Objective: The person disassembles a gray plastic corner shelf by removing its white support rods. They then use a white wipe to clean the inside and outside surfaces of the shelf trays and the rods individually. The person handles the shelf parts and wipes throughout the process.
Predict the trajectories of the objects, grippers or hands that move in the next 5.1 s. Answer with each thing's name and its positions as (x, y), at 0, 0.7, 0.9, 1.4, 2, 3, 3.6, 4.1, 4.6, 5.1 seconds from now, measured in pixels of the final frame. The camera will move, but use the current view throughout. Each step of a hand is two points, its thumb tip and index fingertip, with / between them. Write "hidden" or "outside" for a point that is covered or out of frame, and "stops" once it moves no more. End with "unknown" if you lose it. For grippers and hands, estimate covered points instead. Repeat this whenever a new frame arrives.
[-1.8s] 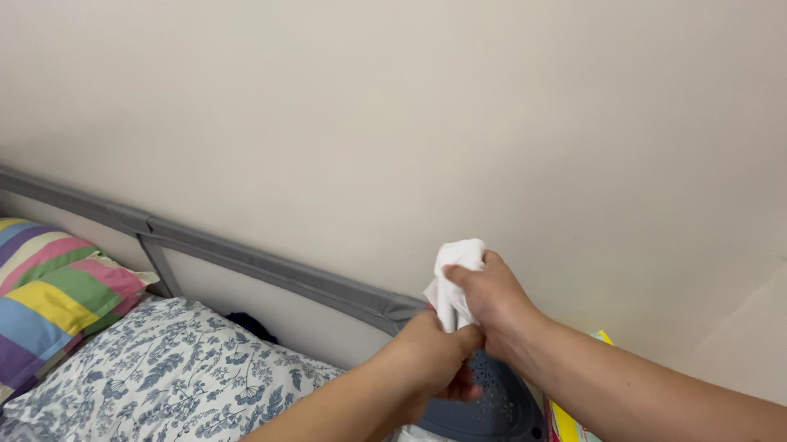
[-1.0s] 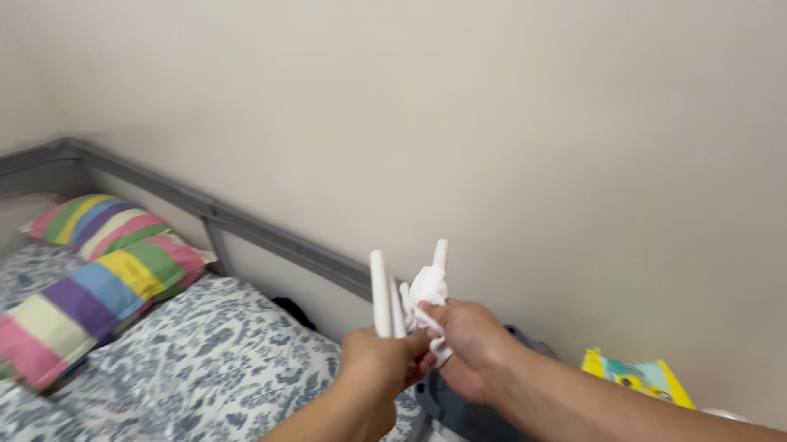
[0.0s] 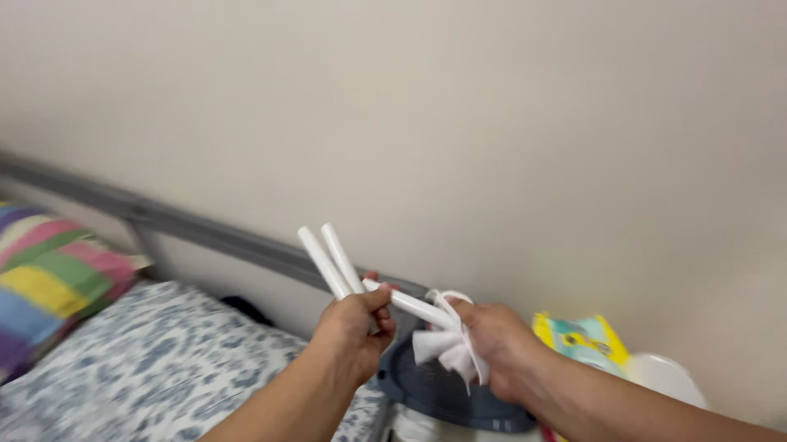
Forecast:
white wipe: (449, 341) (523, 308) (506, 310) (478, 295) (496, 272) (493, 235) (496, 286) (509, 297) (526, 297) (512, 316)
white plastic rod: (416, 307) (499, 296) (483, 302) stops
white plastic rod: (348, 270) (390, 301) (406, 305) (435, 314) (429, 271) hidden (491, 237) (482, 237) (494, 243) (471, 263)
white plastic rod: (330, 270) (375, 300) (391, 302) (425, 308) (423, 266) (501, 255) (451, 201) (450, 200) (465, 216) (405, 226)
left hand: (382, 289)/(373, 280) (404, 324)/(399, 324) (412, 331)/(401, 330) (427, 342)/(416, 335) (442, 290)/(434, 290) (530, 290)/(526, 282) (475, 217)/(476, 228) (474, 216)/(481, 226) (482, 241)/(500, 246) (433, 239)/(437, 245)
right hand: (449, 300)/(435, 325) (519, 302)/(515, 294) (497, 303)/(495, 296) (486, 298)/(485, 294) (495, 247)/(494, 262) (530, 217)/(502, 225) (512, 237)/(479, 263) (486, 250)/(468, 277) (495, 244)/(478, 269) (512, 265)/(494, 294)

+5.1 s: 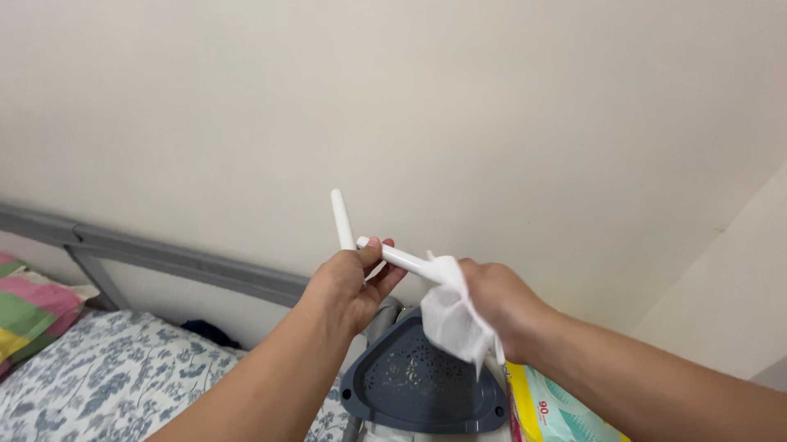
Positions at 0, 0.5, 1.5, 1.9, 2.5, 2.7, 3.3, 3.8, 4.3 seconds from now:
white wipe: (457, 314) (437, 333) (381, 360) (361, 370) (387, 351) (412, 318) (481, 274) (537, 264) (516, 274)
white plastic rod: (414, 264) (341, 302) (353, 384) (346, 364) (341, 368) stops
white plastic rod: (344, 231) (261, 295) (315, 375) (316, 361) (307, 342) (298, 296) (460, 233) hidden hidden
left hand: (374, 242)/(380, 248) (296, 300)/(298, 295) (333, 377)/(344, 386) (334, 366)/(341, 372) (327, 351)/(329, 357) (327, 305)/(318, 309) (468, 251)/(463, 251) (524, 314)/(522, 289) (504, 285)/(504, 289)
right hand: (455, 262)/(439, 293) (417, 301)/(404, 297) (367, 396)/(371, 380) (356, 378)/(363, 364) (370, 345)/(371, 317) (417, 287)/(404, 289) (494, 253)/(470, 245) (542, 231)/(526, 241) (522, 241)/(495, 265)

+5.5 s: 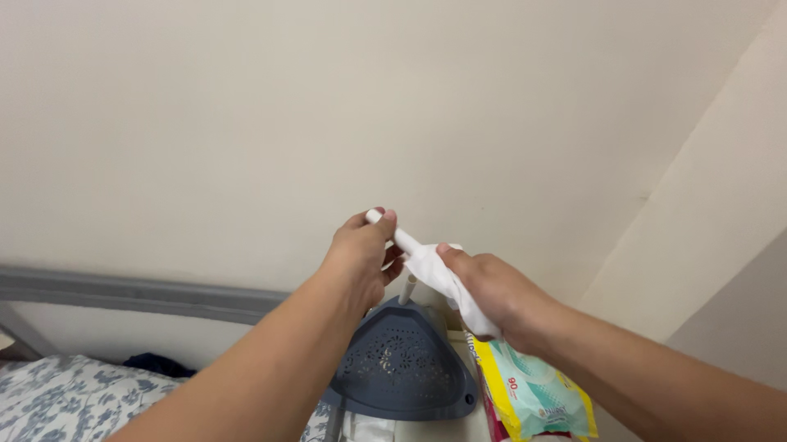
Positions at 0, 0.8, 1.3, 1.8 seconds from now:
white wipe: (449, 282) (493, 279) (539, 319) (580, 384)
white plastic rod: (412, 247) (467, 278) (473, 287) (521, 343)
left hand: (391, 215)/(388, 215) (435, 249)/(435, 258) (430, 271)/(432, 271) (382, 333)/(379, 324)
right hand: (440, 253)/(434, 296) (491, 285)/(508, 312) (524, 289)/(518, 300) (559, 354)/(564, 351)

